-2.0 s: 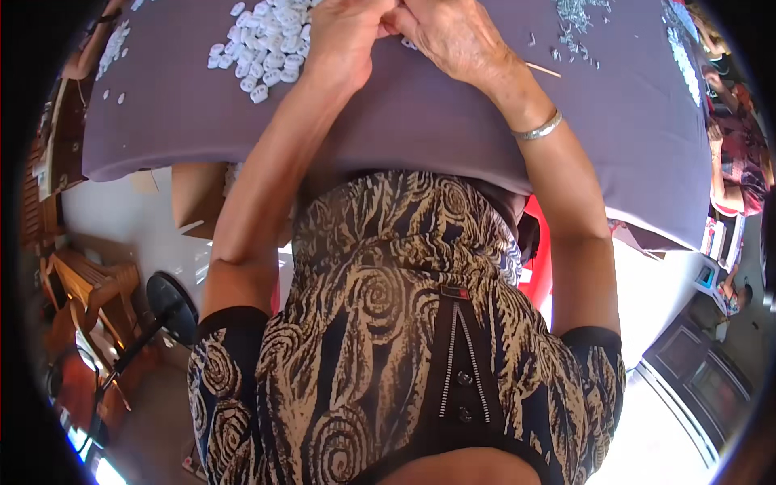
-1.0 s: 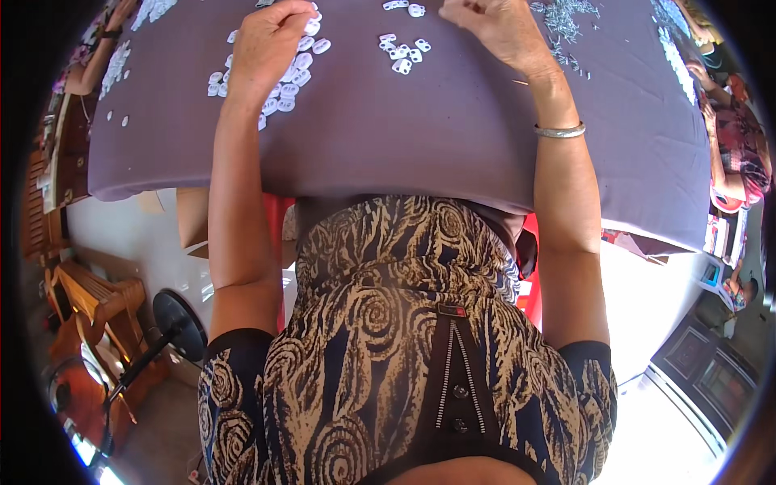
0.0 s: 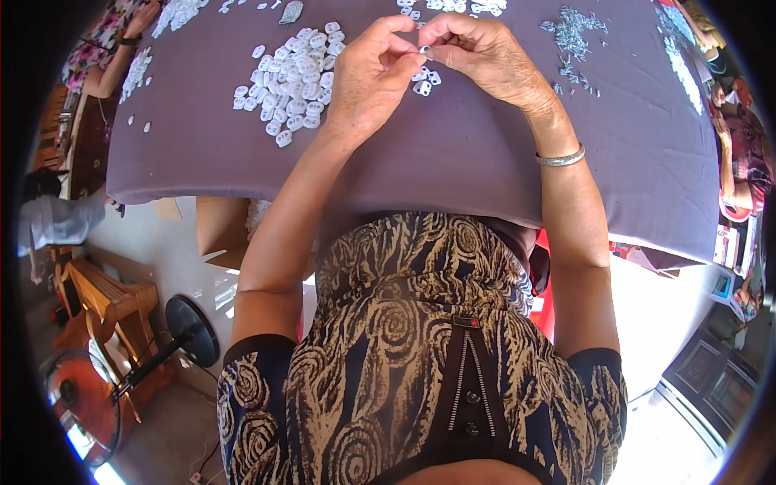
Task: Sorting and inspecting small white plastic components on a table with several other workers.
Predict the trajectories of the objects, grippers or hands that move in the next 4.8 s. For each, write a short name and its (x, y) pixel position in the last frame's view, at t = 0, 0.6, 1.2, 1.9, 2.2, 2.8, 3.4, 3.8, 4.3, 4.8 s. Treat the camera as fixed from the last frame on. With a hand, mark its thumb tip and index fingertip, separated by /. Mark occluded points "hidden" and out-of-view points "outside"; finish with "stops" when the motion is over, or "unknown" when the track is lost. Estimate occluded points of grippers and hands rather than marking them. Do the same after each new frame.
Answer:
white plastic insert with holes: (424, 51) (413, 43) (400, 44) (429, 58) (433, 58) (430, 53) stops
small metal spring: hidden hidden hidden (526, 77) (501, 66) (428, 42) stops
left hand: (420, 59)/(415, 28) (409, 44)/(398, 20) (398, 49)/(397, 24) (427, 60)/(418, 33) (433, 60)/(422, 34) (429, 56)/(413, 31) (428, 55)/(411, 30) (428, 58)/(415, 33) (424, 56)/(407, 32) (424, 56)/(406, 33)
right hand: (429, 51)/(420, 43) (424, 49)/(417, 54) (411, 50)/(410, 54) (527, 69)/(536, 71) (486, 49)/(490, 52) (435, 36)/(429, 36) (435, 35)/(432, 38) (431, 40)/(429, 42) stops

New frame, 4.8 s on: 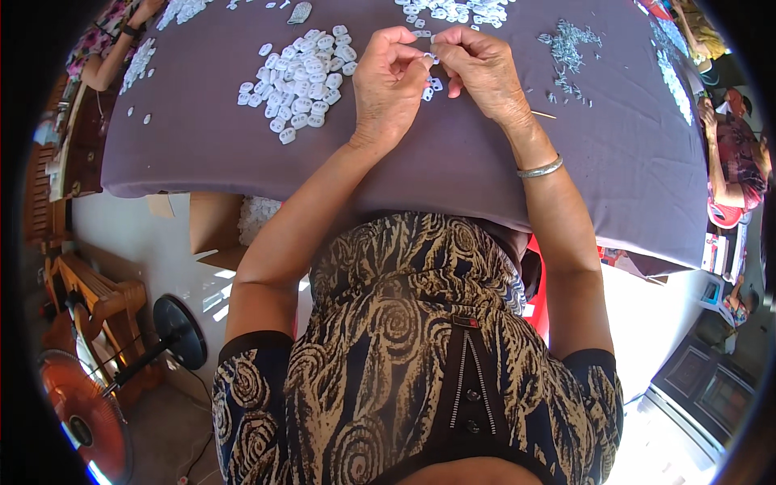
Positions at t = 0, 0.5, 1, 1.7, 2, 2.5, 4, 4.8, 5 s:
white plastic insert with holes: (432, 58) (427, 56) (407, 47) (413, 50) (427, 59) (438, 63) stops
white oval plastic shell: (436, 40) (436, 40) (436, 40) (463, 57) (446, 43) (443, 42) (471, 60) (462, 36) (456, 41)
small metal spring: (432, 51) (428, 48) (408, 40) (412, 42) (429, 51) (440, 53) hidden hidden (439, 55)
left hand: (429, 62)/(413, 38) (425, 58)/(409, 37) (408, 50)/(389, 33) (412, 53)/(396, 36) (425, 60)/(410, 40) (438, 66)/(423, 43) stops
right hand: (435, 45)/(430, 50) (463, 30)/(449, 36) (450, 31)/(448, 26) (462, 53)/(465, 44) (456, 37)/(455, 35) (452, 35)/(451, 36) (477, 84)/(484, 76) (470, 38)/(458, 36) (461, 40)/(453, 39)

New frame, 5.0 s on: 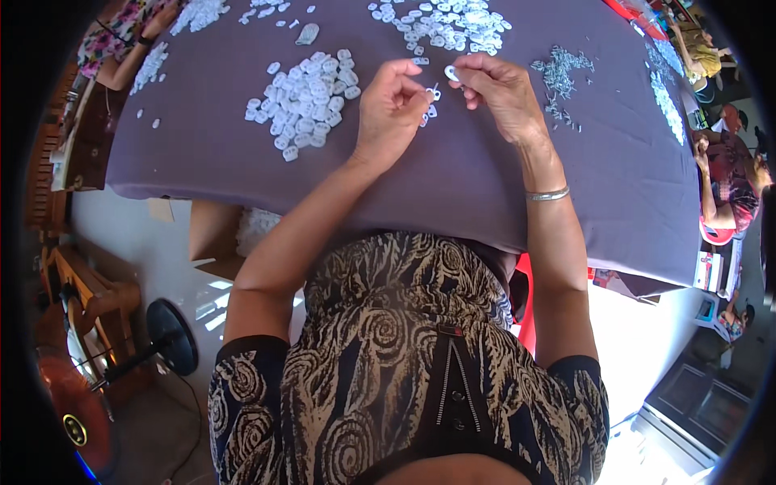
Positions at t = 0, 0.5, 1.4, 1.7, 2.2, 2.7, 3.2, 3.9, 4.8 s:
white oval plastic shell: (452, 74) (444, 80) (440, 83) (438, 93) (439, 91) (438, 90) (436, 94) hidden hidden
left hand: (432, 97)/(420, 73) (436, 101)/(424, 76) (436, 100)/(426, 74) (436, 100)/(425, 74) (433, 97)/(424, 74) (427, 81)/(426, 68) (436, 94)/(438, 74) (423, 92)/(432, 79) (339, 53)/(342, 45)
right hand: (458, 71)/(450, 70) (451, 76)/(444, 75) (448, 80)/(442, 76) (445, 88)/(439, 87) (437, 105)/(444, 88) (436, 102)/(437, 82) (433, 107)/(433, 82) (418, 108)/(433, 96) (434, 113)/(434, 101)

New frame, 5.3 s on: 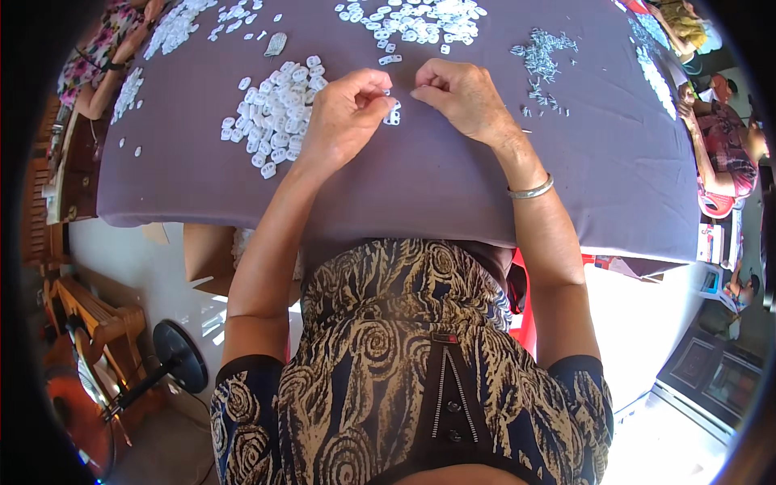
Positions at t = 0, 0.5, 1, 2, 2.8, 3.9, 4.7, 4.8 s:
white plastic insert with holes: (416, 90) (394, 88) (380, 72) (392, 74) (407, 89) (416, 91) stops
white oval plastic shell: hidden hidden (441, 82) (441, 82) (473, 100) stops
small metal spring: hidden hidden hidden hidden hidden (434, 77) (419, 86) (418, 88)
handful of white plastic shells: hidden hidden (406, 21) (443, 91) stops
left hand: (389, 100)/(389, 85) (402, 94)/(398, 74) (384, 75)/(385, 69) (389, 77)/(393, 72) (406, 91)/(411, 83) (413, 94)/(411, 68) stops
right hand: (421, 95)/(425, 91) (401, 82)/(400, 84) (407, 21)/(416, 16) (499, 68)/(497, 66) (486, 91)/(489, 89) (443, 74)/(436, 70) (423, 78)/(417, 75) (422, 80)/(417, 77)

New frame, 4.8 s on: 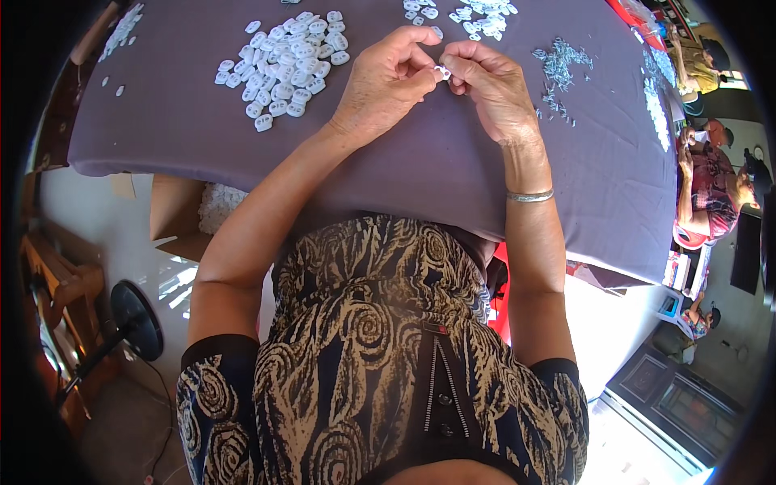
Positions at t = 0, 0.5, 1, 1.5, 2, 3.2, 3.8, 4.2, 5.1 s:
white oval plastic shell: (493, 90) (493, 90) (493, 90) (493, 90) (493, 90) (493, 90) (486, 86) (473, 64) (453, 64)
right hand: (450, 59)/(443, 55) (451, 58)/(443, 55) (451, 57)/(444, 56) (450, 60)/(443, 58) (442, 60)/(437, 58) (526, 64)/(523, 62) (492, 87)/(500, 86) (478, 70)/(475, 65) (464, 61)/(458, 60)

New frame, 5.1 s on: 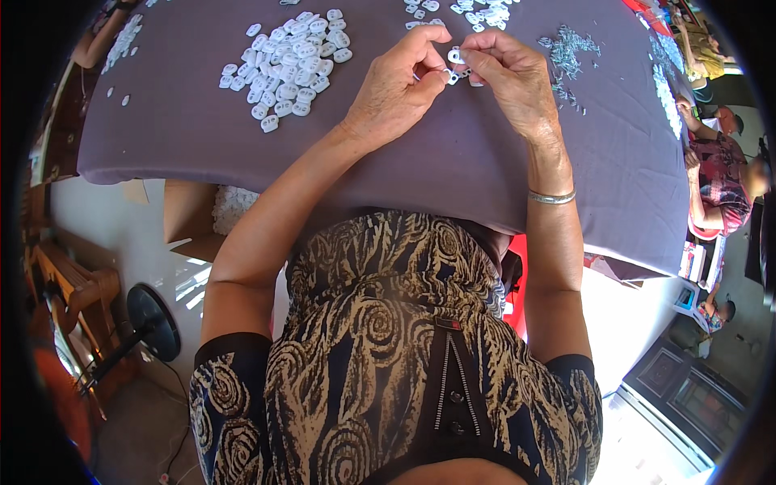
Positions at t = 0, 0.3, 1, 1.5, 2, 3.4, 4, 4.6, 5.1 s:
white oval plastic shell: (456, 56) (455, 57) (445, 58) (449, 58) (446, 59) (431, 63) hidden hidden hidden
white plastic insert with holes: hidden hidden hidden hidden hidden hidden (413, 84) (414, 82) (443, 72)
left hand: (442, 77)/(448, 43) (442, 76)/(448, 44) (439, 67)/(439, 37) (436, 66)/(441, 41) (442, 59)/(443, 44) (417, 51)/(429, 38) outside/(362, 0) (379, 18)/(381, 51) (426, 58)/(429, 40)
right hand: (467, 52)/(461, 51) (467, 53)/(460, 51) (456, 57)/(447, 49) (445, 76)/(448, 53) (439, 75)/(441, 51) (428, 79)/(448, 75) (489, 54)/(490, 51) (421, 83)/(427, 72) (445, 67)/(448, 64)

